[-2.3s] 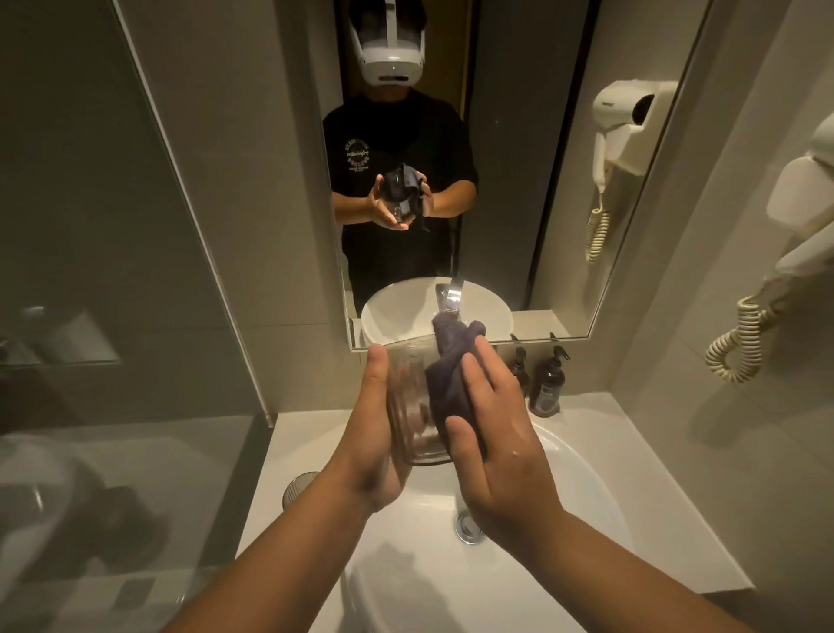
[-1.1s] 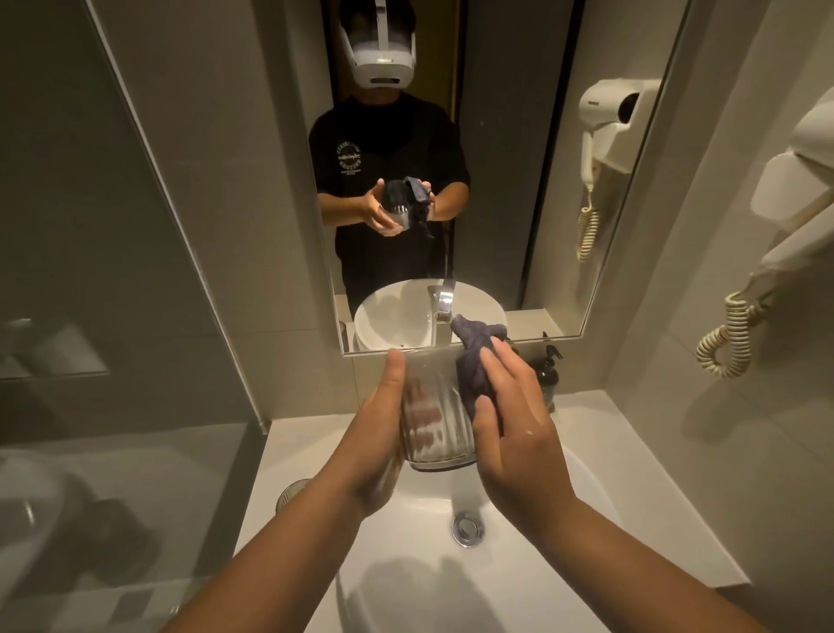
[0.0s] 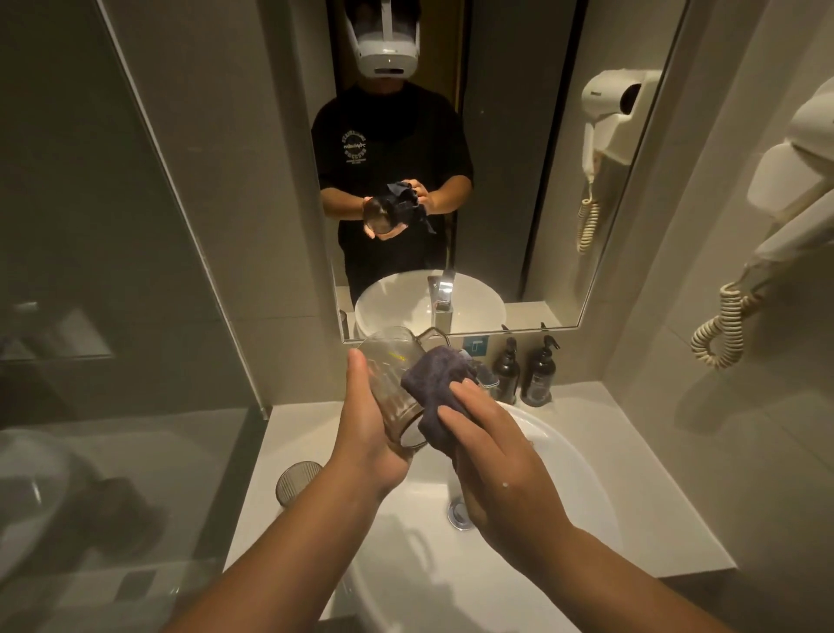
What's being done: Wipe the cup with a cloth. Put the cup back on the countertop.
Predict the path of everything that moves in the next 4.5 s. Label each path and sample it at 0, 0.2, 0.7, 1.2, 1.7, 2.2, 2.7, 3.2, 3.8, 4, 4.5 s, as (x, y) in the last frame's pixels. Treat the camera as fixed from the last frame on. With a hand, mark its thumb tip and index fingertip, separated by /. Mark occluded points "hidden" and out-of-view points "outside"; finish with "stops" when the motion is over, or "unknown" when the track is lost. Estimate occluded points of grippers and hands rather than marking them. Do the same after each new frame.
clear fluted glass mug: (397, 385) (428, 401) (425, 411) (422, 416) (417, 413) (387, 401) (377, 517) (358, 550) (307, 394) (297, 380) (310, 397)
dark purple-grey cloth: (438, 388) (467, 376) (456, 365) (446, 381) (435, 372) (463, 495) (463, 614) outside stops
left hand: (355, 347)/(414, 360) (398, 357)/(430, 369) (397, 373)/(431, 392) (394, 382)/(435, 391) (383, 379)/(420, 391) (345, 378)/(382, 388) (380, 505)/(371, 452) (371, 587)/(382, 493) (312, 417)/(295, 372) (306, 395)/(288, 366) (310, 412)/(298, 387)
right hand: (451, 440)/(442, 401) (480, 414)/(474, 367) (476, 366)/(457, 333) (461, 431)/(453, 395) (465, 416)/(455, 365) (480, 508)/(454, 477) outside/(449, 617) (394, 529)/(406, 456) (336, 397)/(332, 392) (318, 377)/(316, 372) (330, 391)/(326, 392)

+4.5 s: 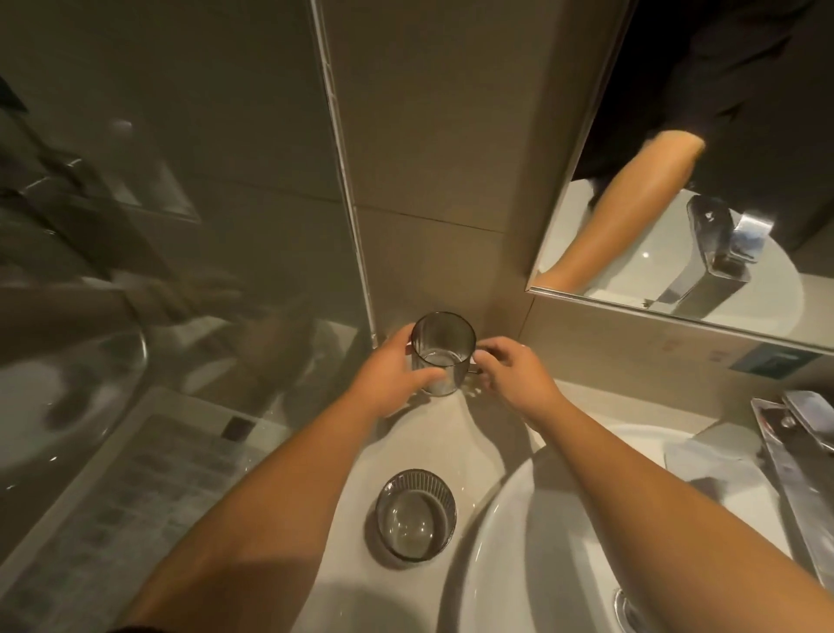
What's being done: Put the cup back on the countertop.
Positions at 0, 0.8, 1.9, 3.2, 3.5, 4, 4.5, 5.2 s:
smoky finely ribbed glass mug: (416, 517) (416, 517) outside hidden hidden hidden hidden hidden
left hand: (440, 376)/(428, 331) (394, 382)/(394, 397) outside unknown
right hand: (474, 353)/(469, 352) (489, 385)/(494, 366) outside unknown

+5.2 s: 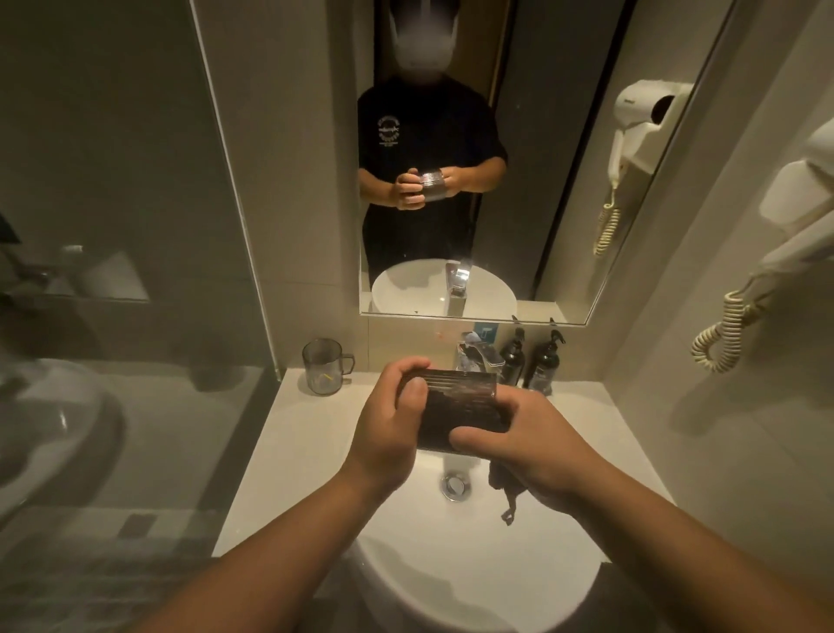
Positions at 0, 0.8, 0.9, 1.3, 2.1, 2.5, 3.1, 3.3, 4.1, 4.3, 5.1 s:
smoky finely ribbed glass mug: (456, 410) (447, 404) (449, 411) (457, 398) (454, 387) (452, 393) (454, 399) (457, 394) (461, 400) (460, 397) (445, 371)
dark purple-grey cloth: (469, 420) (453, 407) (452, 413) (461, 407) (458, 385) (453, 392) (453, 399) (461, 396) (466, 399) (468, 403) (476, 354)
left hand: (426, 379)/(438, 366) (422, 352)/(453, 362) (423, 348)/(458, 372) (433, 366)/(448, 346) (421, 338)/(450, 345) (423, 343)/(450, 353) (425, 340)/(452, 358) (421, 357)/(445, 348) (431, 358)/(452, 357) (434, 359)/(454, 354) (426, 351)/(457, 368)
right hand: (451, 435)/(446, 400) (451, 442)/(434, 413) (447, 454)/(428, 422) (449, 402)/(436, 380) (447, 417)/(433, 381) (437, 426)/(422, 397) (441, 439)/(421, 413) (436, 417)/(426, 385) (449, 420)/(436, 395) (461, 391)/(450, 378) (458, 400)/(476, 359)

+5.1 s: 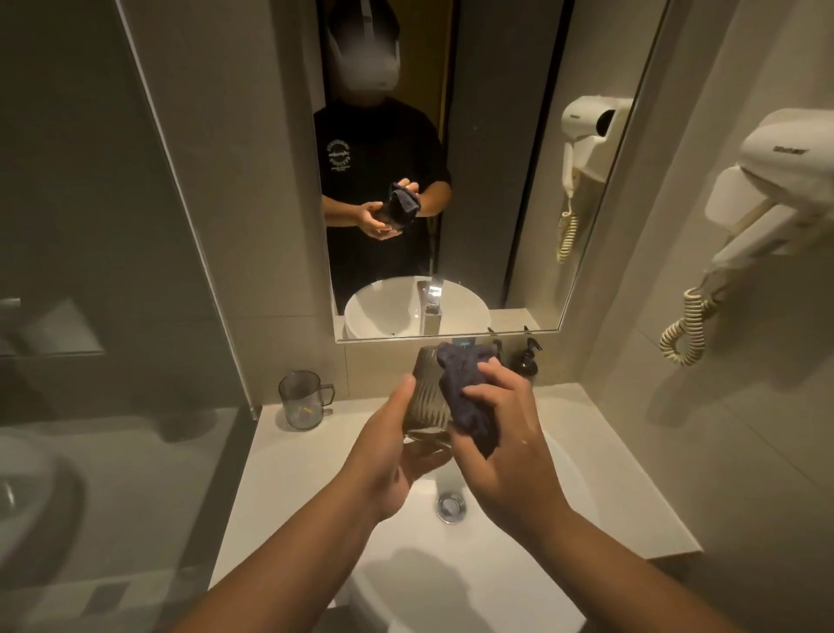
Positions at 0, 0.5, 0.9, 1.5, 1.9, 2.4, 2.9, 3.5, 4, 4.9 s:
smoky finely ribbed glass mug: (433, 398) (419, 414) (428, 414) (432, 413) (446, 407) (449, 420) (444, 409) (439, 401) (436, 407) (443, 398)
dark purple-grey cloth: (468, 388) (444, 383) (454, 381) (455, 373) (484, 384) (482, 377) (477, 372) (478, 368) (471, 365) (479, 361)
left hand: (412, 380)/(444, 394) (392, 353)/(449, 363) (396, 365)/(455, 372) (404, 354)/(454, 364) (395, 356)/(455, 374) (413, 348)/(467, 368) (401, 344)/(443, 366) (389, 345)/(453, 362) (400, 349)/(458, 361) (400, 349)/(457, 360)
right hand: (450, 429)/(464, 386) (433, 432)/(437, 373) (451, 416)/(445, 368) (446, 411)/(445, 361) (488, 381)/(484, 351) (477, 411)/(479, 359) (469, 390)/(478, 341) (484, 374)/(474, 333) (471, 398)/(470, 343) (481, 379)/(477, 335)

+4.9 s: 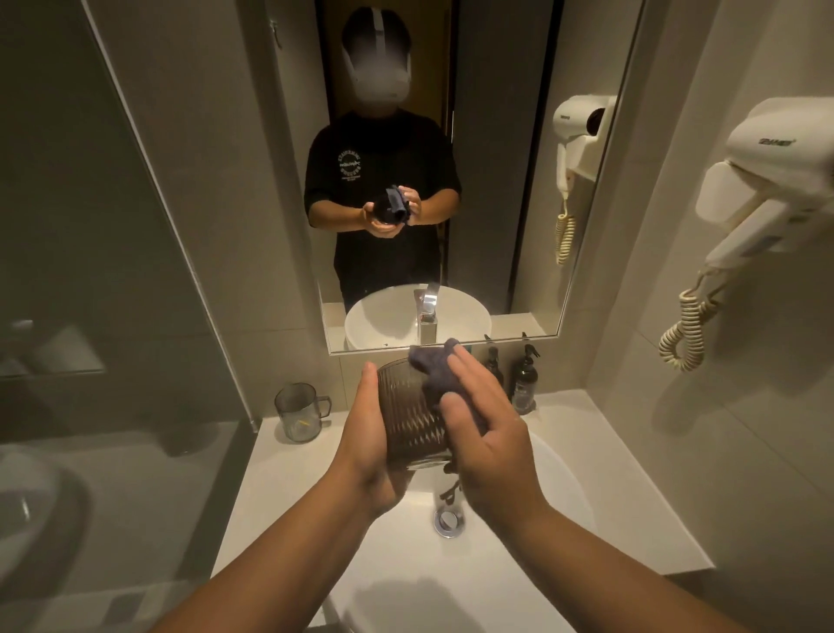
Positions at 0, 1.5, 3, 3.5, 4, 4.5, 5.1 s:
smoky finely ribbed glass mug: (417, 412) (404, 400) (372, 483) (381, 614) outside (379, 608) (344, 404)
dark purple-grey cloth: (442, 376) (498, 414) (497, 571) outside outside outside hidden
left hand: (371, 364)/(433, 373) (361, 348)/(414, 369) (365, 449)/(355, 437) outside/(359, 547) outside outside/(341, 565) (346, 424)/(330, 388)
right hand: (443, 395)/(440, 349) (507, 387)/(498, 372) (497, 577)/(490, 557) outside outside outside/(394, 568) (341, 428)/(349, 386)

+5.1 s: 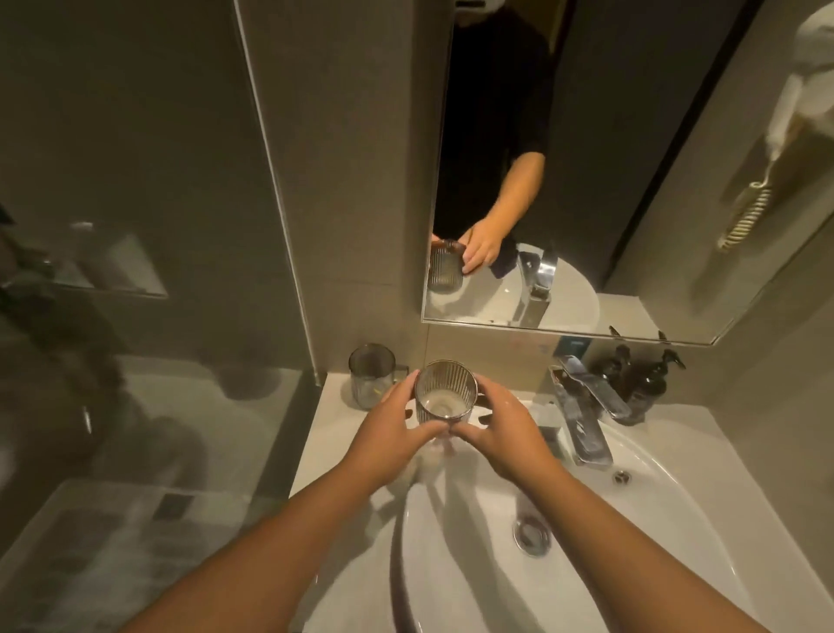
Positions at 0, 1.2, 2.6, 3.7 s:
left hand: (453, 427)/(431, 372) (448, 400)/(433, 372) (351, 383)/(367, 382) (359, 375)/(367, 386)
right hand: (445, 429)/(456, 375) (456, 400)/(462, 376) (383, 401)/(392, 385) (389, 391)/(400, 387)

